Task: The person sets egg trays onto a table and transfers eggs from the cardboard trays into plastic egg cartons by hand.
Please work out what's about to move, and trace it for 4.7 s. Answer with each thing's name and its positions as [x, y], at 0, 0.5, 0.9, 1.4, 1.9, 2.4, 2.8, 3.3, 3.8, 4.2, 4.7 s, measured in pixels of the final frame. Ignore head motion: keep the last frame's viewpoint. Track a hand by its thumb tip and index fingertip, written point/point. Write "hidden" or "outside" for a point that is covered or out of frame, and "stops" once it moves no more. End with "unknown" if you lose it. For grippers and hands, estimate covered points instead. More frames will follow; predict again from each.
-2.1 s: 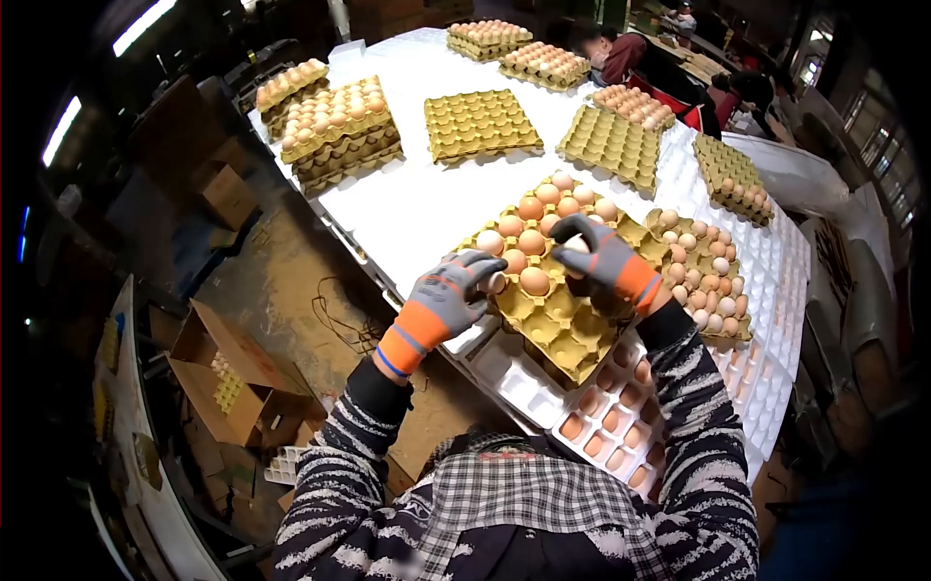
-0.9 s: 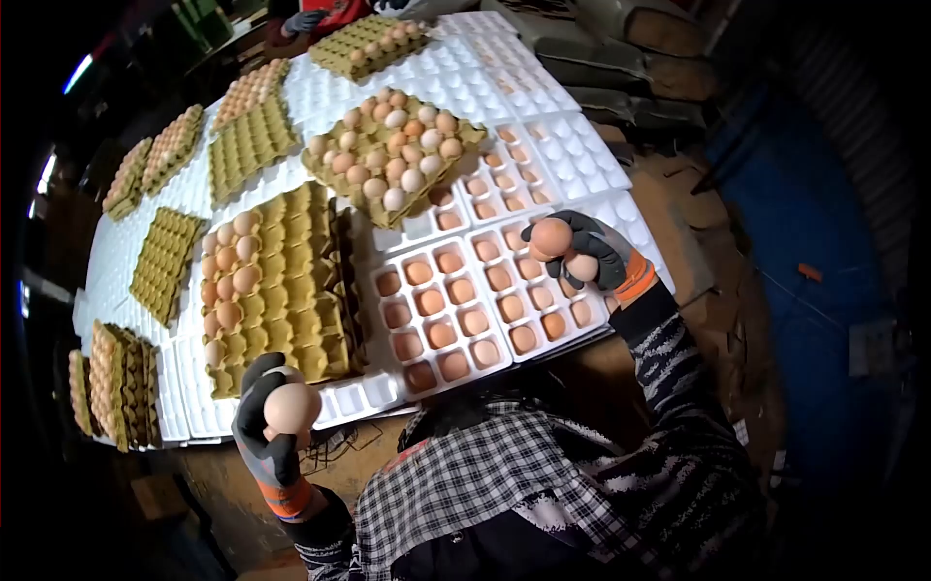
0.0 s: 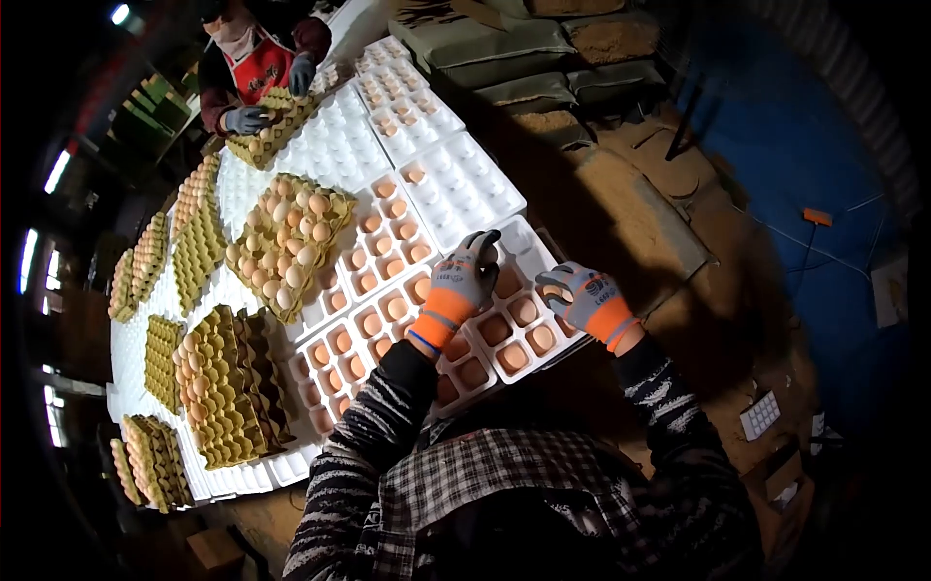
handful of eggs: hidden hidden hidden [187, 418] [192, 428] [189, 440] [217, 454] [437, 240] hidden hidden hidden
handful of eggs: hidden hidden hidden [192, 387] [177, 391] [178, 399] [280, 304] [510, 199] hidden hidden hidden
left hand: [493, 266]/[497, 237] [526, 245]/[528, 214] [231, 395]/[208, 379] [187, 420]/[180, 419] [186, 427]/[182, 419] [197, 453]/[183, 433] [228, 467]/[212, 436] [438, 254]/[435, 224] [433, 178]/[427, 158] [383, 243]/[385, 225] [184, 390]/[171, 369]
right hand: [551, 299]/[543, 276] [552, 243]/[543, 231] [415, 292]/[394, 263] [198, 398]/[194, 384] [180, 390]/[169, 383] [182, 397]/[171, 388] [269, 299]/[276, 293] [505, 208]/[509, 185] [453, 186]/[447, 170] [455, 189]/[448, 180] [215, 348]/[200, 331]

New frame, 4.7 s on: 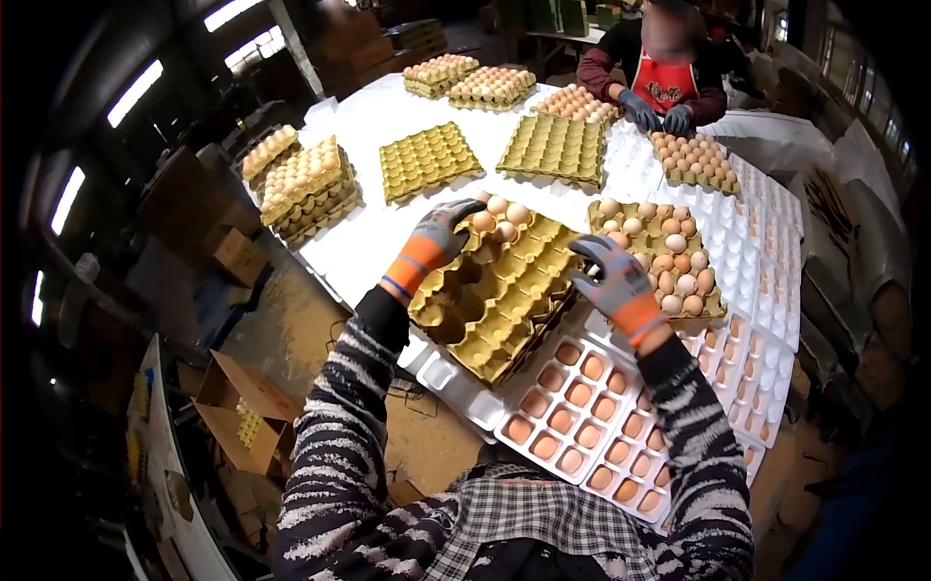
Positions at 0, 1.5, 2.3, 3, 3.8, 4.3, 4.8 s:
yellow cardboard egg tray: [495, 285] [495, 285] [495, 285] [495, 285] [495, 285] [419, 180] [413, 153]
handful of eggs: [483, 221] [463, 173] [772, 375] hidden hidden hidden hidden
handful of eggs: [509, 219] [542, 194] [785, 402] hidden hidden hidden hidden
left hand: [472, 235]/[487, 209] [459, 184]/[466, 166] [762, 386]/[776, 366] [784, 323]/[787, 304] [618, 363]/[626, 307] [441, 271]/[432, 204] [457, 137]/[436, 119]
right hand: [576, 277]/[580, 248] [546, 182]/[543, 187] [776, 398]/[786, 389] [787, 354]/[792, 336] [785, 351]/[791, 334] [690, 302]/[691, 274] [597, 313]/[592, 287]

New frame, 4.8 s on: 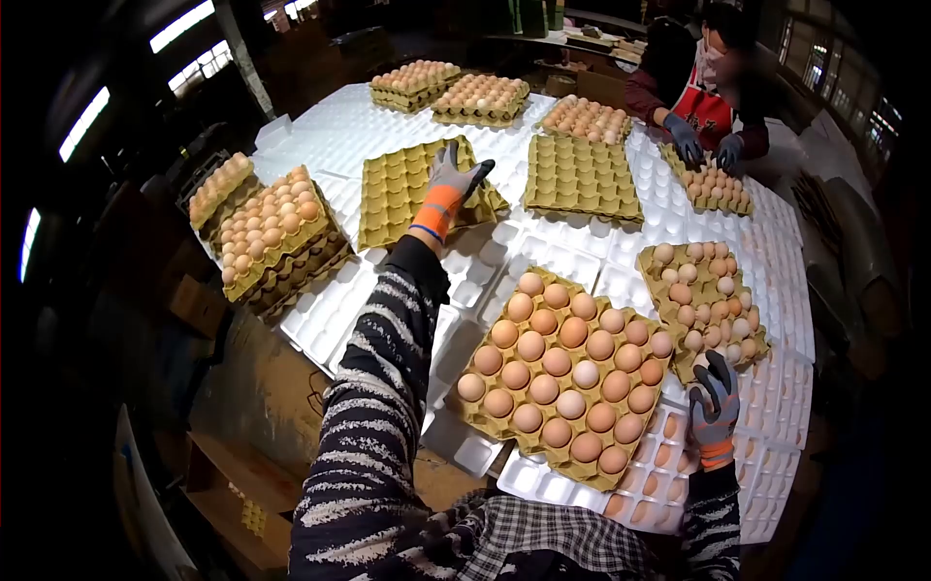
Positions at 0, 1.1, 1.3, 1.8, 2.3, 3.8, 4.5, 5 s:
handful of brown eggs: hidden hidden [580, 428] [607, 377] [623, 379] [806, 321] hidden hidden
handful of brown eggs: hidden [608, 465] [658, 447] [682, 417] [739, 423] [809, 329] hidden hidden
left hand: [493, 173]/[454, 145] [569, 474]/[603, 442] [580, 454]/[602, 417] [603, 402]/[622, 373] [619, 404]/[640, 378] [803, 325]/[808, 315] [791, 290]/[794, 278] [582, 374]/[591, 338]
right hand: [700, 391]/[700, 369] [605, 475]/[619, 452] [642, 460]/[659, 428] [660, 427]/[677, 386] [744, 426]/[738, 404] [816, 323]/[823, 313] [809, 321]/[814, 309] [722, 390]/[723, 354]

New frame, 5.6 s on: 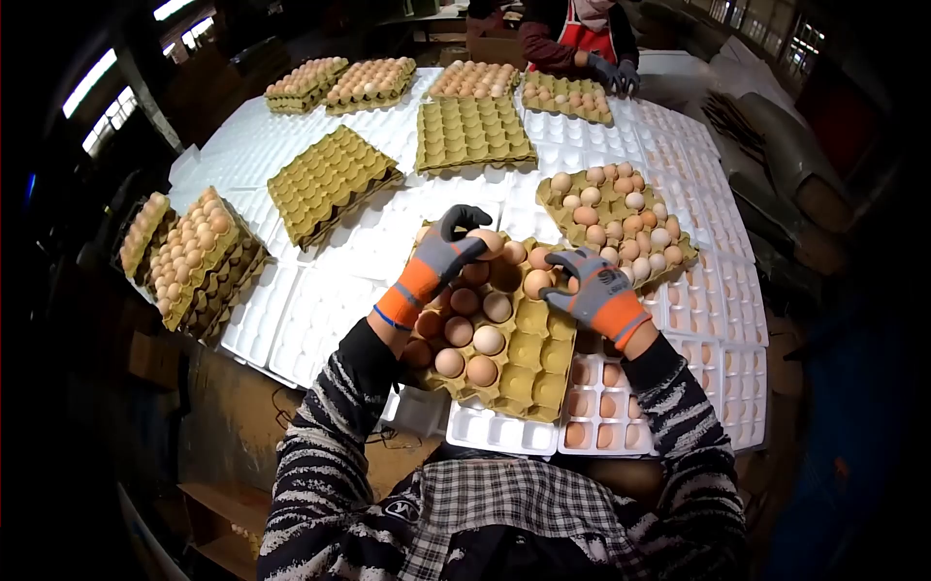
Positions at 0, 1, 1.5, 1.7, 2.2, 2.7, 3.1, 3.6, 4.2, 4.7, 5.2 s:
handful of brown eggs: [484, 244] [541, 246] [559, 212] [570, 205] [591, 209] [615, 200] [673, 187] [680, 202] [685, 215] hidden hidden
handful of brown eggs: [560, 279] [695, 234] [710, 217] [693, 223] [695, 201] [689, 193] hidden hidden hidden hidden hidden
left hand: [479, 235]/[489, 222] [538, 249]/[542, 228] [556, 215]/[560, 202] [566, 211]/[569, 193] [593, 215]/[590, 196] [616, 206]/[611, 191] [674, 195]/[675, 177] [688, 208]/[689, 205] [684, 230]/[686, 209] [686, 196]/[685, 173] [614, 230]/[591, 222]
right hand: [552, 295]/[558, 260] [706, 222]/[687, 226] [711, 214]/[708, 204] [692, 225]/[697, 215] [696, 213]/[691, 189] [678, 188]/[675, 175] [698, 225]/[698, 214] [704, 222]/[708, 209] [699, 220]/[702, 207] [701, 219]/[699, 206] [672, 216]/[664, 216]

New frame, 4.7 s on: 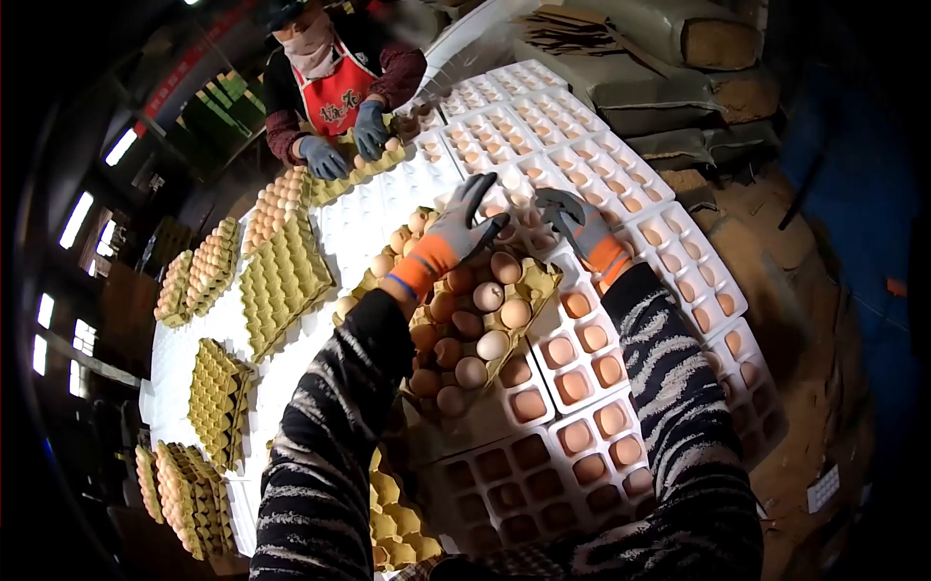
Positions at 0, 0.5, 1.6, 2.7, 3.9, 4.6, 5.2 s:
cardboard tray of mixed white and brown eggs: [451, 312] [441, 311] [671, 383] [663, 389] stops
handful of brown eggs: hidden hidden hidden [324, 532] [388, 431] [431, 357] [440, 396]
handful of pale eggs: hidden hidden hidden [340, 538] [464, 425] [493, 360] [473, 366]
left hand: [494, 213]/[481, 176] [401, 356]/[394, 340] [608, 459]/[612, 419] [330, 547]/[314, 525] [394, 454]/[388, 429] [433, 367]/[438, 347] [440, 423]/[454, 390]
right hand: [550, 212]/[540, 195] [504, 243]/[502, 241] [775, 371]/[777, 354] [355, 549]/[333, 528] [468, 443]/[458, 414] [482, 331]/[477, 310] [468, 367]/[466, 342]

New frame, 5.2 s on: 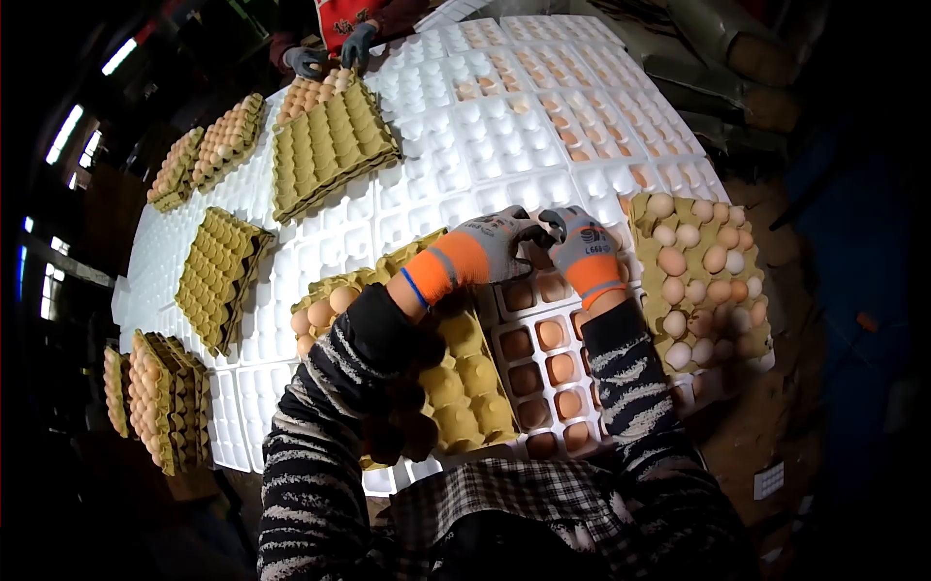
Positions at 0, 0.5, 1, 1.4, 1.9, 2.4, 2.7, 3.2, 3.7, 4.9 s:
handful of pale eggs: [550, 232] [544, 231] [539, 230] [536, 229] [559, 237] [701, 247] hidden hidden hidden hidden
handful of brown eggs: hidden hidden hidden hidden [326, 432] [326, 432] [326, 432] [332, 444] [319, 410] [274, 353]
handful of brown eggs: hidden hidden hidden hidden [354, 427] [354, 427] [354, 427] [359, 439] [351, 407] [332, 371]
left hand: [521, 276]/[536, 247] [500, 221]/[501, 201] [503, 239]/[512, 203] [308, 387]/[315, 344] [273, 426]/[275, 393] [277, 422]/[278, 391] [277, 435]/[270, 405] [339, 459]/[322, 435] [318, 423]/[298, 393] [262, 366]/[266, 332]
right hand: [546, 231]/[546, 210] [539, 245]/[540, 246] [537, 241]/[542, 241] [540, 242]/[544, 234] [569, 232]/[572, 219] [714, 240]/[715, 229] [666, 249]/[664, 214] [377, 466]/[350, 436] [352, 420]/[331, 388] [335, 394]/[341, 355]

